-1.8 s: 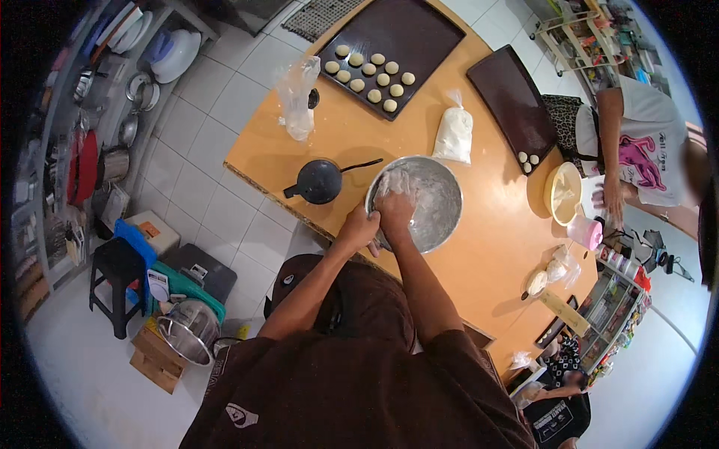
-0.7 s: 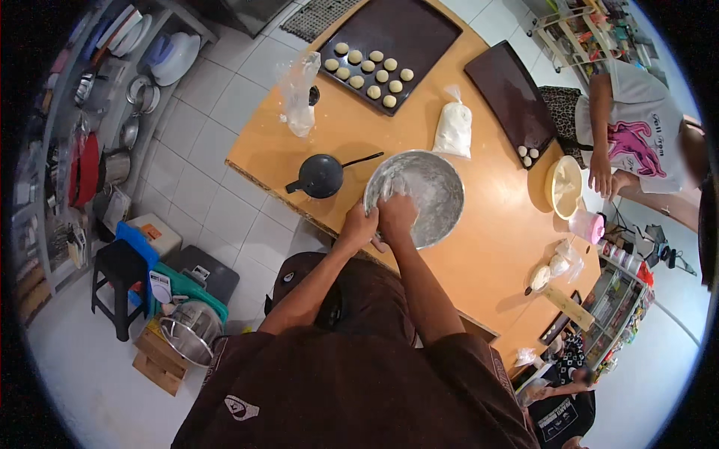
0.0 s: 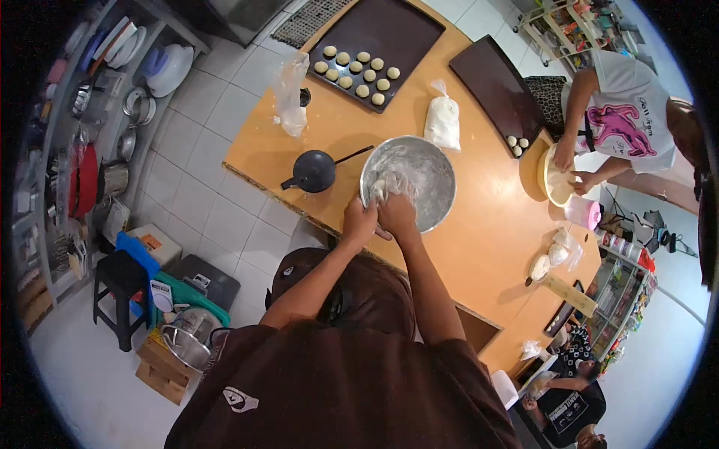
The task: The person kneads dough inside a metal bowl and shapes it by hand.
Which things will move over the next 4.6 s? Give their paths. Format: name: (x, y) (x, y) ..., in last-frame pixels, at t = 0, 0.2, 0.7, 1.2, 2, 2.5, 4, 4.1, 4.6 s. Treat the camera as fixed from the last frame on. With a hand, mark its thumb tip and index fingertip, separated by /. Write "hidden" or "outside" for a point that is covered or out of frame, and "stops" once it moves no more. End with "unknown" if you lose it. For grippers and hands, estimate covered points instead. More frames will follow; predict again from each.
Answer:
metal mixing bowl: (408, 185) (407, 187) (409, 194) (404, 176) (403, 200) stops
large lump of dough: (385, 189) (392, 204) (396, 197) (388, 190) (397, 211) (381, 204) (395, 196) stops
left hand: (376, 202)/(375, 189) (370, 200)/(370, 181) (371, 204)/(365, 184) (375, 196)/(370, 184) (366, 200)/(363, 200) (367, 205)/(361, 209) stops
right hand: (377, 200)/(385, 190) (388, 211)/(402, 188) (388, 195)/(402, 185) (388, 179)/(399, 174) (393, 220)/(398, 201) (379, 189)/(390, 180) (391, 216)/(398, 200) (384, 200)/(391, 182) (402, 217)/(403, 200)

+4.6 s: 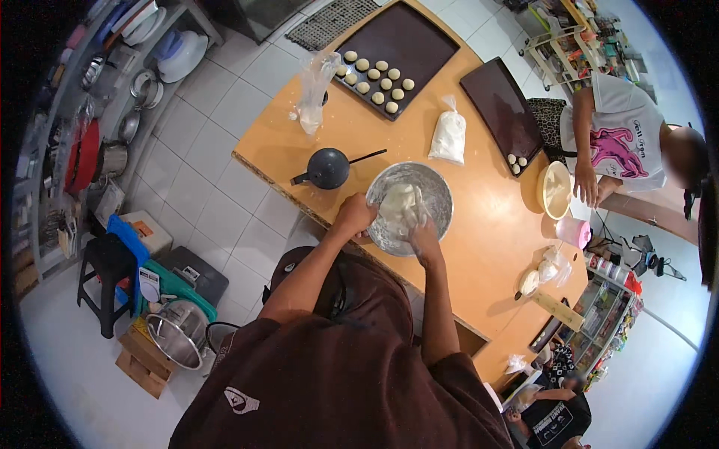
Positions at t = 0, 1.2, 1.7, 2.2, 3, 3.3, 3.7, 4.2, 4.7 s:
large lump of dough: (398, 204) (395, 205) (385, 194) (400, 208) (409, 206) (392, 216) (383, 210) (385, 224) (383, 205)
left hand: (380, 206)/(369, 215) (378, 204)/(368, 216) (376, 210)/(371, 215) (374, 204)/(370, 207) (375, 205)/(368, 199) (377, 205)/(371, 203) (374, 209)/(367, 216) (374, 208)/(369, 211) (375, 208)/(369, 226)
right hand: (405, 222)/(407, 206) (403, 217)/(407, 205) (389, 194)/(400, 192) (418, 209)/(423, 196) (426, 194)/(420, 196) (388, 217)/(401, 207) (386, 202)/(398, 189) (389, 227)/(396, 209) (375, 209)/(383, 193)

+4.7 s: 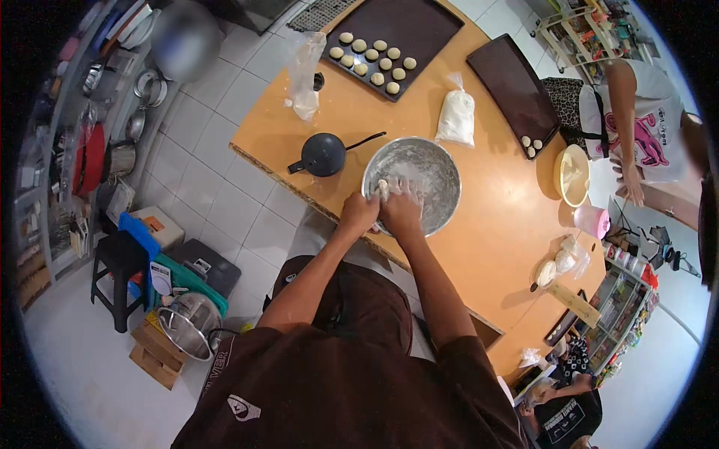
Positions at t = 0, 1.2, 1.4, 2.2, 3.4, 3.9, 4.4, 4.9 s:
metal mixing bowl: (411, 186) (418, 212) (412, 209) (413, 208) (415, 192) (420, 194) (419, 195) (418, 185)
large lump of dough: (388, 192) (416, 214) (407, 204) (391, 226) (423, 196) (400, 200) (400, 186) (409, 183)
left hand: (378, 195)/(372, 214) (385, 198)/(378, 185) (381, 197)/(377, 182) (380, 195)/(376, 183) (380, 190)/(373, 191) (384, 191)/(374, 193) (382, 194)/(369, 197) (382, 185)/(373, 187)
right hand: (380, 196)/(388, 179) (401, 224)/(409, 199) (395, 209)/(405, 190) (400, 224)/(406, 209) (442, 187)/(441, 183) (393, 200)/(407, 184) (396, 179)/(414, 178) (424, 188)/(430, 184)

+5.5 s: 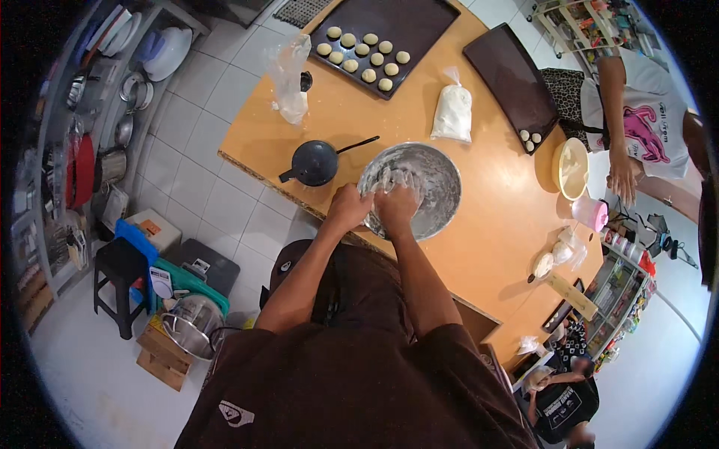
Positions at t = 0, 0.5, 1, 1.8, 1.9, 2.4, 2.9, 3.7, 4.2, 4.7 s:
large lump of dough: (390, 189) (383, 182) (389, 213) (375, 185) (387, 183) (381, 211) (379, 194) (386, 211) (385, 188) (389, 204)
left hand: (370, 195)/(358, 202) (373, 195)/(369, 206) (370, 193)/(361, 197) (368, 198)/(361, 207) (371, 196)/(364, 205) (370, 192)/(360, 199) (367, 198)/(355, 207) (368, 188)/(363, 191) (366, 197)/(361, 196) (366, 188)/(361, 184)
right hand: (381, 184)/(394, 176) (388, 166)/(400, 168) (400, 215)/(408, 202) (380, 172)/(391, 175) (393, 170)/(402, 172) (387, 195)/(397, 190) (379, 164)/(394, 162) (389, 193)/(405, 192) (377, 165)/(394, 155) (382, 212)/(393, 184)

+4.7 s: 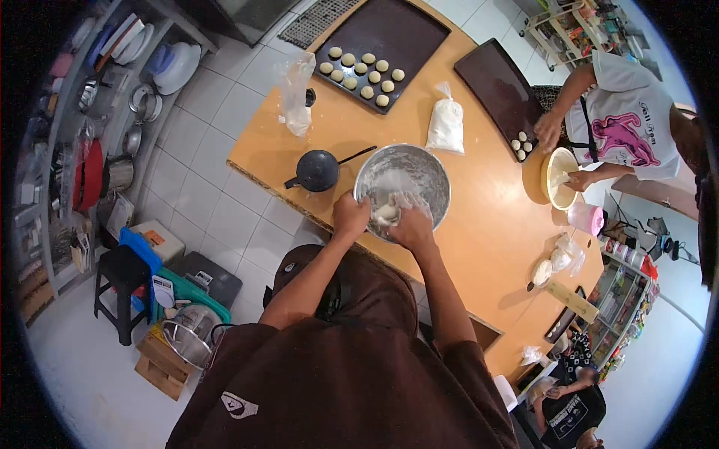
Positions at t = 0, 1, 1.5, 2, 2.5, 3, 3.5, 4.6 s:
large lump of dough: (388, 213) (396, 193) (391, 184) (397, 204) (391, 213) (391, 201) (393, 208) (405, 192)
right hand: (381, 221)/(391, 194) (390, 195)/(396, 178) (385, 177)/(396, 174) (406, 193)/(417, 182) (391, 217)/(393, 199) (390, 184)/(407, 167) (388, 216)/(402, 192) (413, 180)/(411, 178)

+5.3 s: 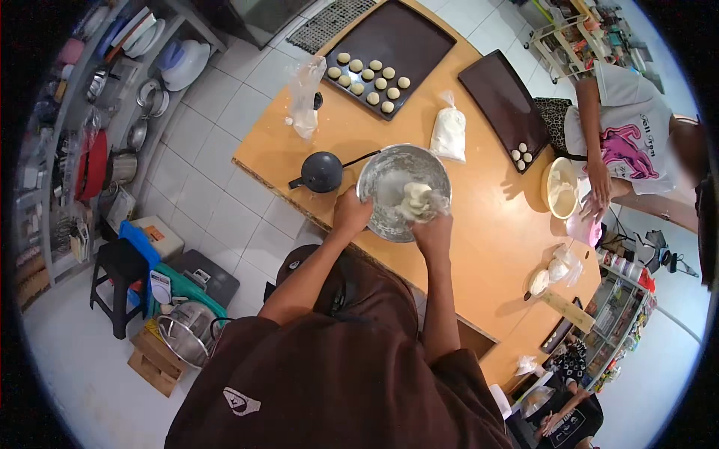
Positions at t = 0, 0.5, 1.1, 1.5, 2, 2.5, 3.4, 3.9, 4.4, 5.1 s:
metal mixing bowl: (404, 192) (402, 188) (416, 201) stops
large lump of dough: (416, 201) (397, 187) (402, 198) (409, 219) (409, 218) (387, 196) (424, 194) (419, 202) (406, 190) (401, 200)
left hand: (370, 198)/(365, 191) (368, 198)/(364, 200) (404, 203)/(395, 194) (419, 218)/(413, 217) (410, 188)/(408, 188) (407, 161)/(410, 162) (434, 194)/(422, 169) (428, 182)/(423, 183) (427, 187)/(413, 180) (407, 179)/(392, 177)
right hand: (415, 207)/(425, 196) (389, 204)/(396, 179) (416, 225)/(415, 208) (416, 230)/(422, 208) (433, 220)/(435, 204) (408, 223)/(424, 187) (482, 206)/(440, 179) (441, 203)/(439, 184) (436, 185)/(423, 179) (409, 191)/(414, 184)

